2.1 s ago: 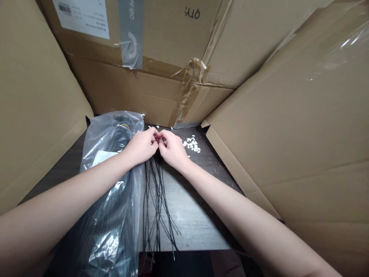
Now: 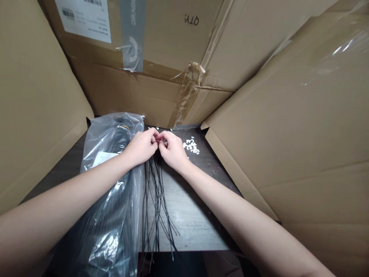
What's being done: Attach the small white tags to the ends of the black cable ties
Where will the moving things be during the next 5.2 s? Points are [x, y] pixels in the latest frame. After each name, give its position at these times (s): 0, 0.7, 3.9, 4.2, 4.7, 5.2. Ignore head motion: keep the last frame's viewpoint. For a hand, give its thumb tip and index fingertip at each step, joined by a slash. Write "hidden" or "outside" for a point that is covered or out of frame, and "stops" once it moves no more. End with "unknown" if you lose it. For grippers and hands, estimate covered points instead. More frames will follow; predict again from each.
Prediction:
black cable tie: [157, 193] [157, 193] [162, 201] [161, 201] [160, 201] [160, 198]
right hand: [161, 142]/[156, 143] [162, 141]/[158, 141] [160, 231]/[154, 217] unknown

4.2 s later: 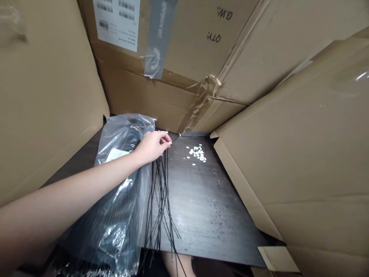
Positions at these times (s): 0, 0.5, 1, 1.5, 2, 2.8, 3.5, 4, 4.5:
black cable tie: [165, 202] [164, 202] [164, 199] [163, 194] [161, 187] stops
small white tag: [171, 143] [170, 144] [171, 143] [162, 131] [164, 133] stops
left hand: [169, 145]/[170, 146] [168, 144]/[170, 145] [171, 143]/[172, 144] [162, 132]/[165, 131] [163, 136]/[162, 131] [162, 139]/[164, 140] [162, 138]/[164, 140] stops

